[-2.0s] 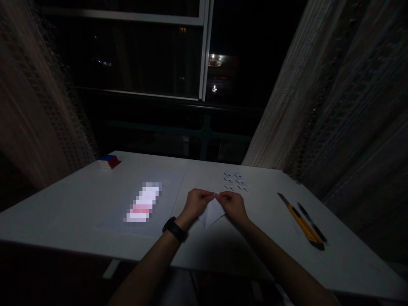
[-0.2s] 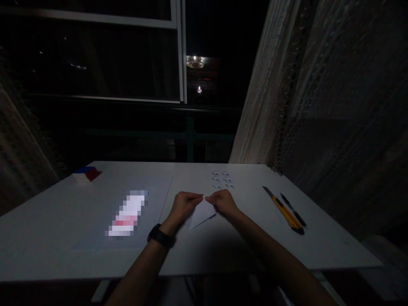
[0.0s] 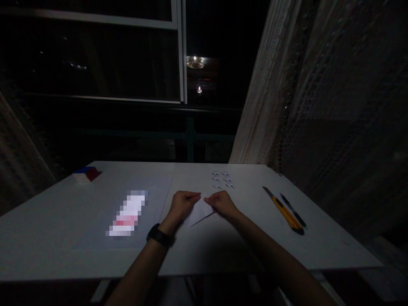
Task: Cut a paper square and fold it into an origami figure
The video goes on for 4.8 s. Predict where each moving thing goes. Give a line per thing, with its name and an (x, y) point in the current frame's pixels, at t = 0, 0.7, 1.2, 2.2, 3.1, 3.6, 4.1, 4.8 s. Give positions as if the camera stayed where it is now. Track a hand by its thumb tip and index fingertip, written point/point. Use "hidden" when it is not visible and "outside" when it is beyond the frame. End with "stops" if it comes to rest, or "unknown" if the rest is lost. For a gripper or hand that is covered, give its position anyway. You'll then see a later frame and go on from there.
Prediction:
folded white paper: (201, 211) (197, 222) (198, 213) (199, 211) (220, 219) (214, 214) (211, 206) (205, 199)
left hand: (202, 198)/(201, 195) (202, 200)/(196, 209) (197, 192)/(192, 203) (197, 189)/(195, 198) (206, 206)/(206, 212) (209, 206)/(205, 209) (207, 204)/(204, 200) (202, 198)/(200, 191)
right hand: (205, 199)/(208, 206) (202, 211)/(207, 216) (209, 197)/(212, 203) (216, 196)/(214, 199) (215, 200)/(218, 204) (212, 196)/(215, 199) (212, 195)/(212, 193) (216, 213)/(207, 199)

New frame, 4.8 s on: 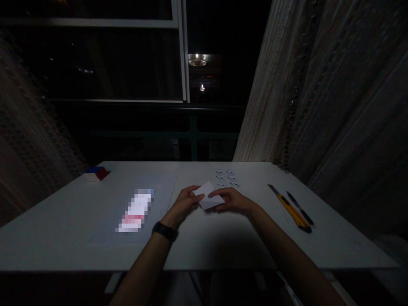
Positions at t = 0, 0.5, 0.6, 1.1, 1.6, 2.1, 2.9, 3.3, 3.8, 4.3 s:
left hand: (205, 195)/(204, 189) (208, 196)/(206, 194) (209, 198)/(207, 194) (211, 202)/(210, 198) (207, 193)/(205, 186) (209, 197)/(207, 192) (205, 191)/(202, 189) (205, 192)/(200, 193) (207, 193)/(205, 195) (207, 193)/(203, 200)
right hand: (219, 210)/(210, 197) (214, 199)/(213, 201) (214, 197)/(216, 198) (211, 196)/(211, 185) (210, 196)/(208, 187) (211, 195)/(206, 186) (215, 190)/(212, 190) (215, 190)/(211, 189) (212, 193)/(214, 197) (212, 193)/(214, 201)

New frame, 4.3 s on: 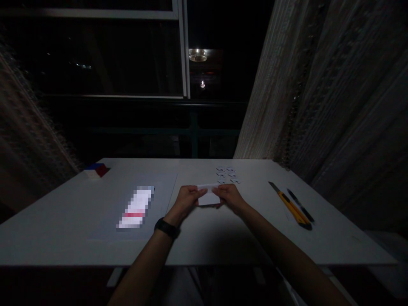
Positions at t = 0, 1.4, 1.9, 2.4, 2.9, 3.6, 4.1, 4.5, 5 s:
folded white paper: (208, 196) (207, 187) (201, 186) (207, 196) (210, 197) (210, 192) (212, 194) stops
left hand: (207, 190)/(204, 196) (206, 189)/(206, 185) (206, 189)/(206, 188) (211, 197)/(208, 194) (210, 193)/(209, 194) (209, 191)/(207, 185) (211, 193)/(211, 188) (208, 188)/(208, 197) (209, 191)/(208, 198)
right hand: (213, 190)/(215, 197) (213, 187)/(212, 193) (206, 195)/(205, 197) (210, 192)/(210, 189) (212, 194)/(213, 190) (214, 190)/(214, 187) (212, 198)/(210, 192) (212, 194)/(213, 189) (212, 194)/(213, 189)

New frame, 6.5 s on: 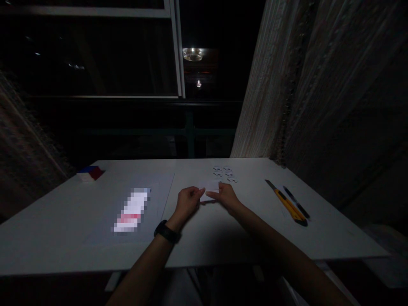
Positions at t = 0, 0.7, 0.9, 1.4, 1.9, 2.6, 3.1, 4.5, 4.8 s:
folded white paper: (211, 191) (211, 192) (210, 193) (210, 194) (210, 193) (208, 192) (208, 192) (203, 185) (204, 185)

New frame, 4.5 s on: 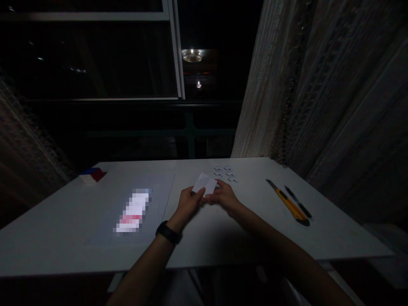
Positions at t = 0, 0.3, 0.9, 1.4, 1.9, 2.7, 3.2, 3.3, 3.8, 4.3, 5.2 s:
folded white paper: (205, 185) (205, 185) (206, 187) (206, 188) (204, 201) (204, 195) (204, 188) (204, 188) (204, 186) (206, 193) (210, 186)
left hand: (207, 189)/(205, 195) (207, 189)/(206, 195) (208, 190)/(206, 197) (207, 191)/(206, 195) (208, 193)/(206, 197) (203, 189)/(205, 194) (203, 188)/(205, 190) (204, 190)/(205, 190) (205, 191)/(204, 190) (204, 188)/(204, 192) (204, 190)/(207, 185)
right hand: (206, 198)/(209, 184) (208, 191)/(211, 190) (211, 187)/(213, 192) (215, 181)/(213, 192) (209, 191)/(214, 200) (206, 197)/(209, 197) (206, 196)/(211, 185) (206, 196)/(210, 186) (207, 193)/(211, 198) (206, 202)/(207, 206) (207, 191)/(209, 198)

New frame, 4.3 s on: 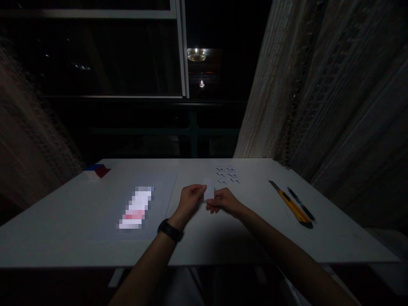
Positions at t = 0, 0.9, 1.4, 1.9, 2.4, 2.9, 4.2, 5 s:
right hand: (208, 201)/(209, 205) (210, 190)/(211, 197) (214, 186)/(215, 196) (217, 183)/(212, 195) (209, 193)/(211, 199) (204, 201)/(205, 204) (204, 199)/(210, 206) (213, 188)/(219, 194)

